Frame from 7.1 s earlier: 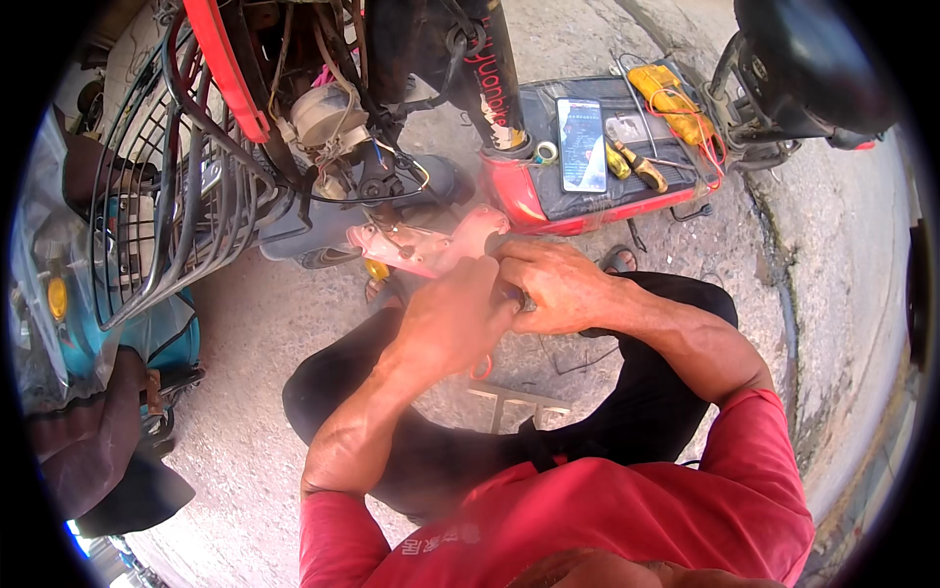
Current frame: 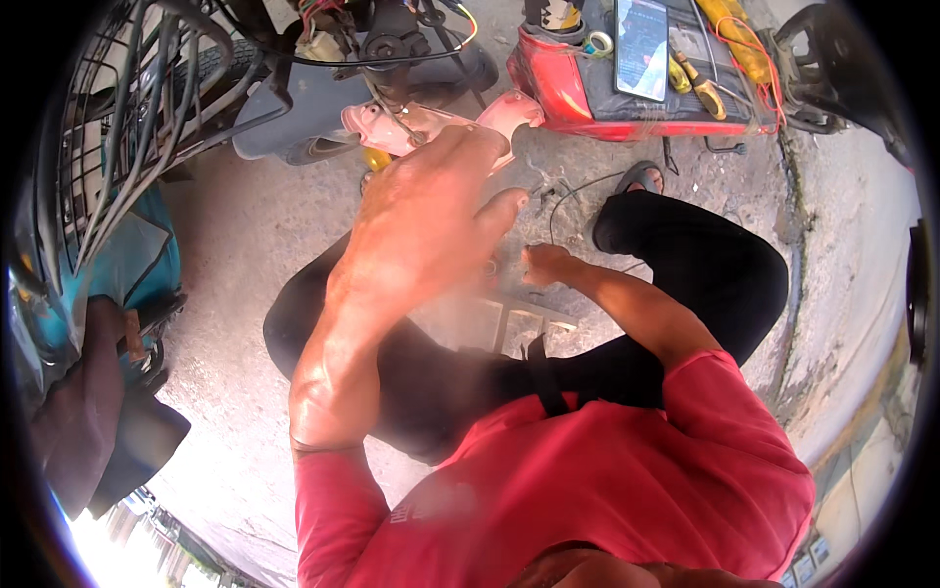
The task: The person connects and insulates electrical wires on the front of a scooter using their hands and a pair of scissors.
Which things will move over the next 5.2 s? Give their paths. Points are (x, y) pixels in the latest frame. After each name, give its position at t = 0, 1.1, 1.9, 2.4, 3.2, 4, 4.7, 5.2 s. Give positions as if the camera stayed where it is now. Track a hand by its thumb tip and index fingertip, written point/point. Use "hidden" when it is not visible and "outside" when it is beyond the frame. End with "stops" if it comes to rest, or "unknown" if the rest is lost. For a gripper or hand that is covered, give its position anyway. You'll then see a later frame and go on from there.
red-handled scissors: (496, 265) hidden (475, 256) stops
bunch of thin electrical wires: (455, 15) (455, 15) (455, 15) (429, 1) (430, 14) (421, 10) (428, 18) (420, 17)
left hand: (503, 200)/(492, 149) (522, 233)/(515, 179) (422, 112)/(403, 82) (381, 22)/(399, 15) (404, 11)/(414, 20) (404, 15)/(412, 25) (395, 19)/(398, 27) (394, 24)/(396, 28)
right hand: (526, 282)/(527, 263) (479, 289)/(473, 280) (488, 289)/(485, 285) (471, 266)/(469, 254) (441, 47)/(448, 47) (647, 85)/(644, 59) (646, 79)/(647, 48) (647, 81)/(649, 58)

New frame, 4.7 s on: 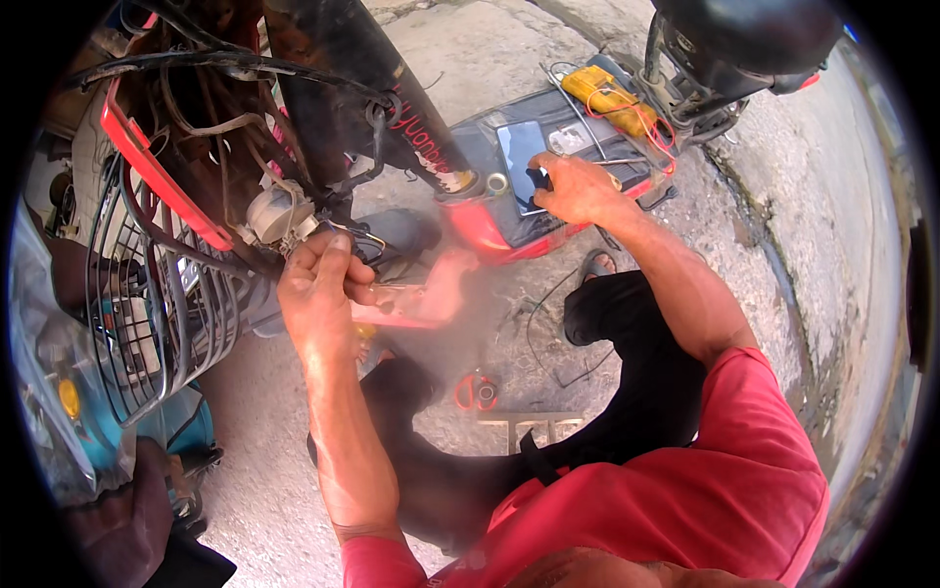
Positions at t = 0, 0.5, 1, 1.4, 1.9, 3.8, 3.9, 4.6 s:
right hand: (544, 193)/(538, 164) (545, 194)/(543, 171) (542, 191)/(540, 163) (535, 213)/(533, 187) (515, 247)/(515, 225) (529, 208)/(530, 177) (523, 225)/(520, 194) (526, 236)/(530, 214)

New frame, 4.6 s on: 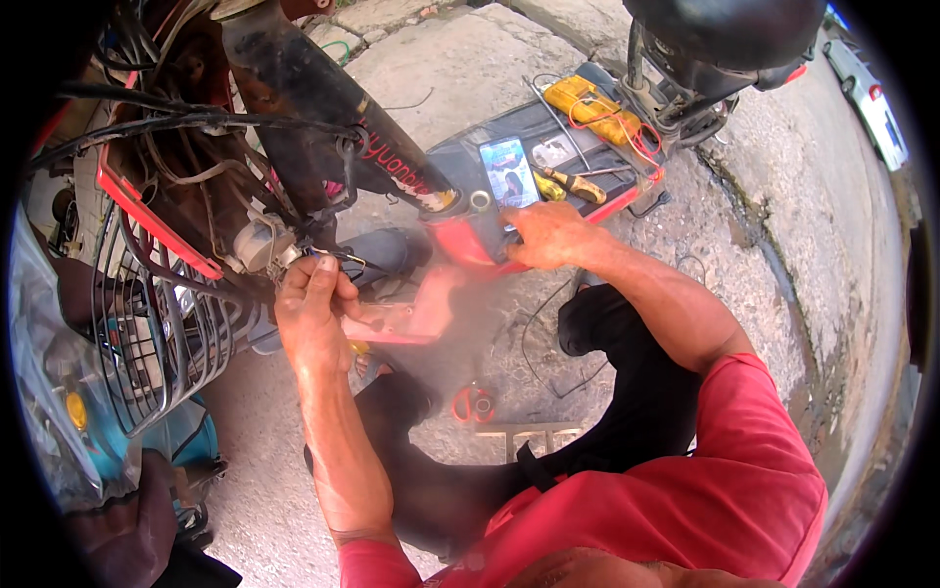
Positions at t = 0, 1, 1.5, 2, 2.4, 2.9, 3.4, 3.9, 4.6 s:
right hand: (511, 251)/(515, 229) (517, 223)/(516, 186) (515, 236)/(518, 207) (520, 230)/(517, 195) (518, 228)/(516, 184) (526, 221)/(528, 189) (526, 223)/(530, 196) (522, 224)/(522, 186) (478, 235)/(474, 206)

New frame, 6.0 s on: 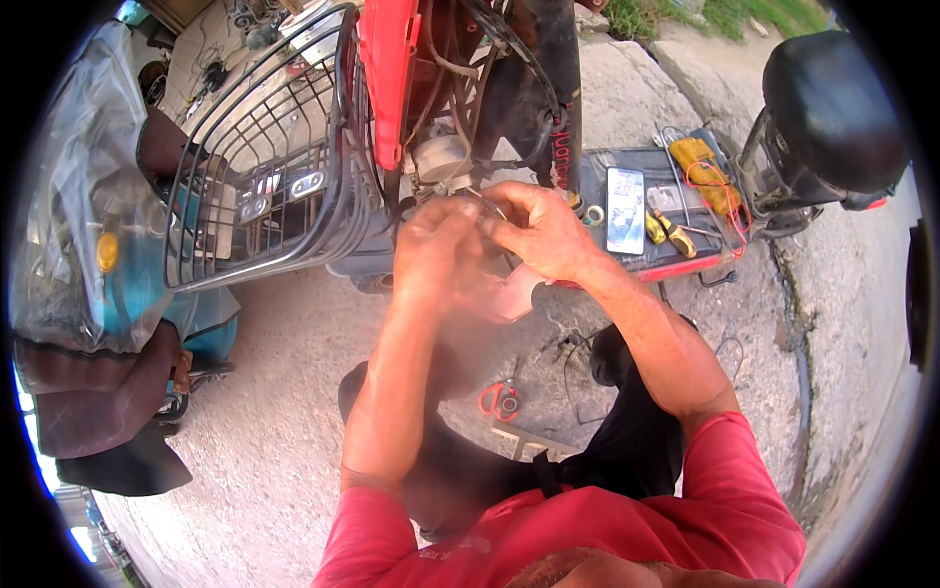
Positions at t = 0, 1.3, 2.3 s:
left hand: (468, 205)/(471, 209) (486, 355)/(483, 351) (511, 402)/(506, 391)
right hand: (486, 225)/(482, 205) (467, 198)/(461, 200) (466, 208)/(456, 218)

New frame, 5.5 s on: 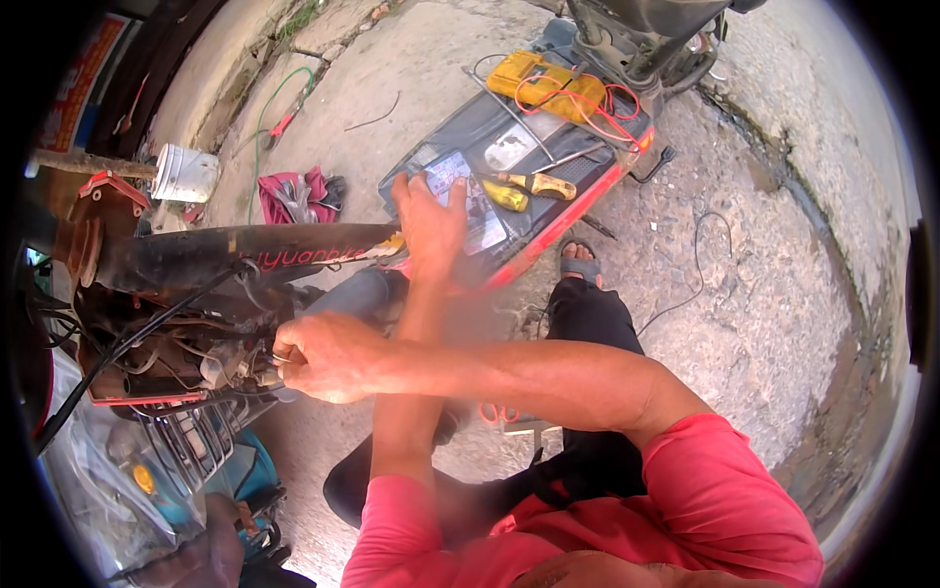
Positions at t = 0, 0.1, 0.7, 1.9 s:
left hand: (458, 181)/(418, 175) (458, 181)/(419, 175) (457, 183)/(419, 173) (437, 184)/(424, 171)

